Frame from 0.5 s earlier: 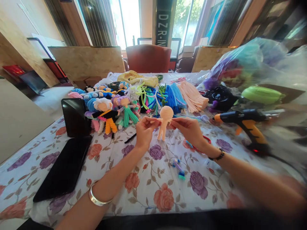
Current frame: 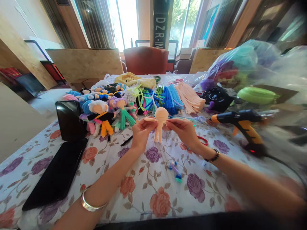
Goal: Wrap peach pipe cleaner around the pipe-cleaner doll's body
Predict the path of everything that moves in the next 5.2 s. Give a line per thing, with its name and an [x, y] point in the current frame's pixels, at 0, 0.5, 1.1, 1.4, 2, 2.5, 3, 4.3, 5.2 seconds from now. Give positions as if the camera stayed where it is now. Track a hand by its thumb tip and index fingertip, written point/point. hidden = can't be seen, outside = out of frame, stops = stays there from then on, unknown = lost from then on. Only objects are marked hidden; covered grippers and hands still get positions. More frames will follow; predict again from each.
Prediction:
peach pipe-cleaner doll: [160, 123] [156, 124] [143, 121] [141, 121] [144, 122] [143, 122] [150, 124] [154, 127] [157, 127]
long peach pipe cleaner: hidden hidden hidden hidden hidden [194, 105] hidden [166, 124] [170, 124]
left hand: [159, 122]/[155, 120] [159, 124]/[157, 124] [146, 119]/[143, 121] [144, 116]/[144, 120] [148, 120]/[147, 120] [149, 121]/[146, 118] [154, 123]/[153, 122] [160, 128]/[153, 125] [160, 127]/[159, 121]
right hand: [167, 123]/[164, 123] [167, 121]/[163, 121] [192, 105]/[194, 103] [190, 106]/[192, 103] [190, 104]/[193, 102] [198, 108]/[198, 108] unknown

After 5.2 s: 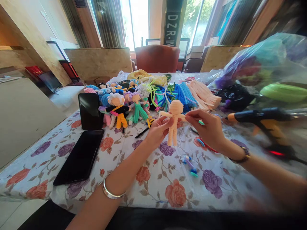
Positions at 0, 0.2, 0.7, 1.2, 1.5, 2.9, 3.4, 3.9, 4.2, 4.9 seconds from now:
peach pipe-cleaner doll: [175, 118] [175, 118] [175, 119] [179, 122] [171, 126] [171, 114] [169, 114] [171, 114] [174, 114] [182, 121]
long peach pipe cleaner: [186, 118] [186, 117] [186, 117] [187, 116] [187, 116] [278, 85] [248, 101] [240, 108] [233, 114] [205, 118]
red-handled scissors: [206, 144] [206, 144] [206, 144] [206, 144] [206, 144] [206, 144] [206, 144] [207, 136] [208, 129] [209, 128]
left hand: [177, 119]/[174, 114] [178, 119]/[175, 116] [178, 117]/[175, 121] [175, 116]/[176, 121] [179, 124]/[176, 123] [167, 124]/[173, 114] [165, 124]/[170, 114] [167, 118]/[172, 113] [173, 119]/[173, 114] [188, 131]/[177, 117]
right hand: [185, 117]/[186, 119] [185, 116]/[187, 118] [185, 118]/[187, 118] [187, 116]/[189, 118] [182, 117]/[183, 118] [225, 129]/[231, 132] [211, 131]/[213, 126] unknown

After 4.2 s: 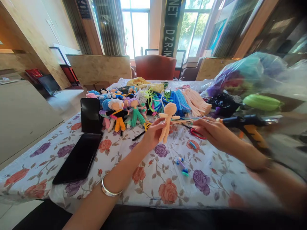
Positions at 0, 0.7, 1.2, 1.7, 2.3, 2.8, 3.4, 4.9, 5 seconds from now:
peach pipe-cleaner doll: [168, 119] [175, 125] [183, 131] [183, 133] [174, 126] [178, 128] [177, 129] stops
long peach pipe cleaner: [217, 120] [194, 123] hidden hidden [190, 121] hidden hidden hidden hidden
left hand: [167, 124]/[167, 119] [180, 134]/[171, 121] [187, 138]/[177, 123] [187, 136]/[178, 125] [178, 128]/[169, 121] [183, 132]/[168, 116] [179, 127]/[177, 126] [174, 126]/[171, 117] [174, 126]/[171, 116]
right hand: [195, 128]/[193, 129] [195, 125]/[195, 126] [188, 126]/[186, 116] [189, 126]/[184, 122] [196, 123]/[185, 118] [184, 130]/[189, 130] [183, 131]/[189, 130] [179, 127]/[182, 137] [180, 127]/[182, 137]

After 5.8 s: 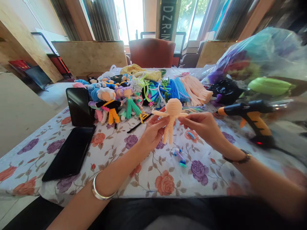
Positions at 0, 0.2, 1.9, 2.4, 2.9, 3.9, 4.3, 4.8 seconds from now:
long peach pipe cleaner: hidden [188, 116] [210, 133] stops
black and orange glue gun: [251, 113] [251, 113] [251, 113] hidden hidden [218, 114] stops
left hand: [171, 118]/[168, 108] [172, 119]/[169, 111] [171, 120]/[160, 103] [174, 125]/[163, 100] [175, 125]/[165, 102] stops

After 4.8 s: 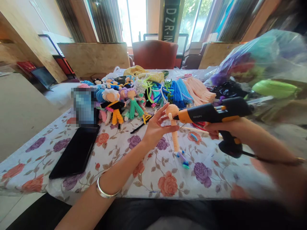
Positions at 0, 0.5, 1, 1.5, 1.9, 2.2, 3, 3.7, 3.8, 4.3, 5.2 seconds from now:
peach pipe-cleaner doll: [174, 122] [173, 122] [171, 119] [172, 116] stops
black and orange glue gun: [224, 116] [229, 114] [226, 113] [225, 113] [222, 113] [222, 113] [223, 113] [225, 112] [225, 111] stops
left hand: [180, 128]/[171, 104] [180, 127]/[170, 103] [175, 122]/[166, 102] [176, 120]/[165, 100] [177, 121]/[166, 101] [177, 121]/[166, 101] [177, 121]/[166, 100] [177, 120]/[165, 99] [177, 120]/[166, 99] [176, 120]/[165, 98] [176, 119]/[162, 98]
right hand: [204, 128]/[215, 134] [205, 128]/[208, 125] [205, 123]/[205, 124] [202, 121]/[205, 124] [201, 122]/[207, 128] [201, 122]/[210, 128] [202, 122]/[215, 130] [203, 122]/[215, 130] [204, 121]/[215, 128] [203, 121]/[217, 128] [206, 122]/[215, 129]

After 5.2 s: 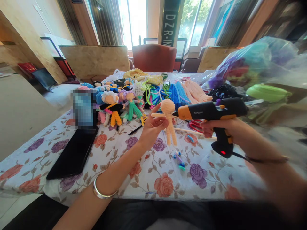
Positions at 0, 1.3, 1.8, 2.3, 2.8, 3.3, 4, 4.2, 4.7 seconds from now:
peach pipe-cleaner doll: [169, 118] [166, 117] [157, 113] [152, 114] [159, 117] [163, 118] [171, 124] stops
long peach pipe cleaner: [210, 137] [210, 137] [210, 137] [194, 131] [218, 138] [221, 141] [218, 140] [219, 139] [216, 136]
black and orange glue gun: [218, 114] [244, 117] stops
left hand: [172, 121]/[159, 101] [171, 120]/[159, 102] [162, 113]/[147, 100] [156, 113]/[140, 103] [164, 117]/[152, 114] [169, 118]/[166, 118] [175, 123]/[175, 126] stops
right hand: [200, 124]/[209, 131] [229, 120]/[231, 120] [209, 126]/[216, 120] [177, 130]/[176, 130] [180, 120]/[179, 121] [183, 117]/[182, 118] [183, 119]/[183, 121] [184, 118]/[185, 121] [183, 120]/[185, 123]

